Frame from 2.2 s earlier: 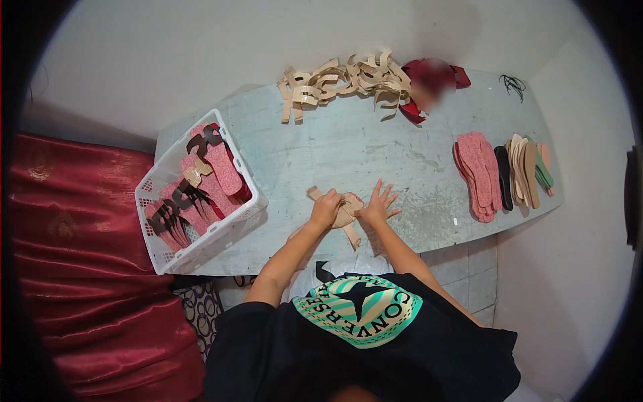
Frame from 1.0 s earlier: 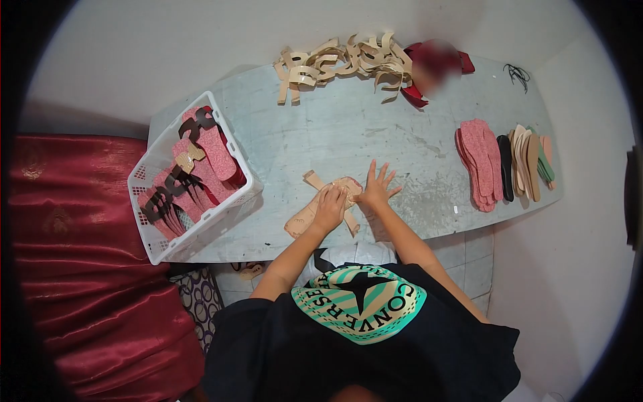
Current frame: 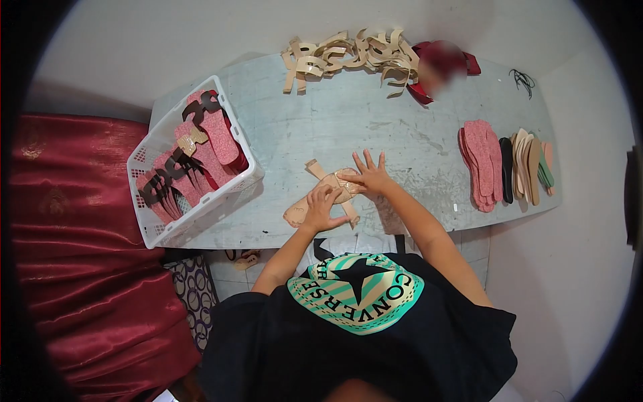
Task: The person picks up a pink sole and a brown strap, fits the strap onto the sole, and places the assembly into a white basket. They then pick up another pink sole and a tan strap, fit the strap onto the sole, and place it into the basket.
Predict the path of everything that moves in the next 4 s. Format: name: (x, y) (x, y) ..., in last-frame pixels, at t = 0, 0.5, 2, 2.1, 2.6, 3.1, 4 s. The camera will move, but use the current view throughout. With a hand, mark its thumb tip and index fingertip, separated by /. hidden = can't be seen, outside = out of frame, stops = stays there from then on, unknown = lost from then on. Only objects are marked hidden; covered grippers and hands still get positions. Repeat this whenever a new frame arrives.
left hand: (347, 216)/(341, 191) (349, 205)/(344, 195) (334, 186)/(329, 184) (334, 186)/(329, 183) (329, 181)/(322, 180) (331, 180)/(322, 181) (333, 177)/(324, 178)

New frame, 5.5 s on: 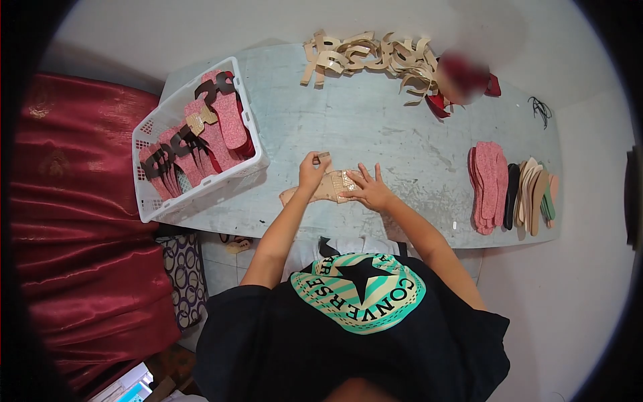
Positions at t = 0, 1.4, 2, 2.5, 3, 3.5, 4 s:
tan strap: (339, 184) (337, 185) (338, 184) (340, 184) (339, 185) (337, 183) (325, 172)
left hand: (329, 160)/(323, 156) (340, 201)/(338, 184) (345, 208)/(339, 180) (343, 204)/(340, 185) (343, 202)/(340, 185) (331, 190)/(335, 179) (329, 178)/(324, 168)
right hand: (352, 201)/(343, 195) (352, 201)/(343, 193) (353, 201)/(344, 190) (354, 199)/(347, 181) (355, 193)/(347, 181) (354, 191)/(347, 178) (340, 180)/(337, 163)

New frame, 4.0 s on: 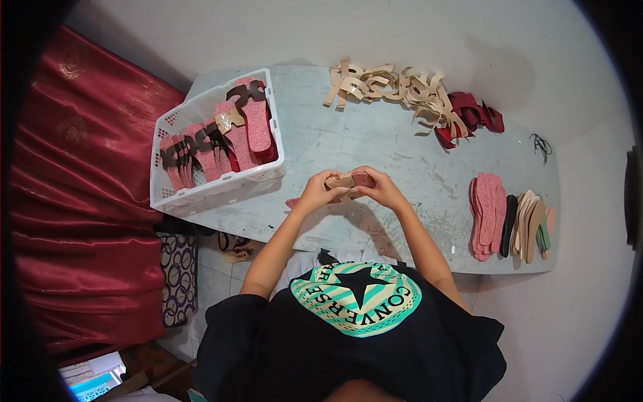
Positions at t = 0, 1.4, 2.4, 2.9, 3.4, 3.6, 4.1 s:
pink sole with tan underside: (331, 191) (279, 202) (212, 121) (232, 134) stops
tan strap: (341, 183) (285, 189) (194, 99) (224, 117) (229, 118) stops
left hand: (343, 189)/(340, 180) (279, 189)/(278, 178) (190, 100)/(186, 104) (219, 118)/(213, 120) (226, 118)/(221, 121) stops
right hand: (354, 191)/(353, 175) (291, 186)/(289, 165) (255, 133)/(256, 123) (231, 162)/(231, 151) (231, 163)/(235, 158) (227, 166)/(234, 161) (221, 174)/(236, 164)

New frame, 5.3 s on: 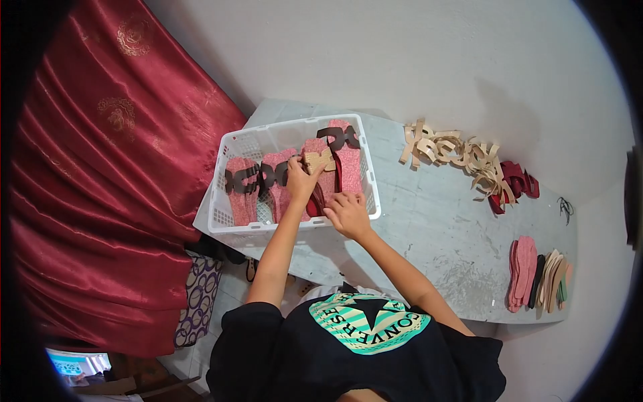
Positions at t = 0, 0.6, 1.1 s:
left hand: (324, 166)/(300, 159) (320, 170)/(302, 162) (310, 168)/(303, 166)
right hand: (325, 213)/(331, 206) (346, 219)/(346, 213) (338, 220)/(339, 215)

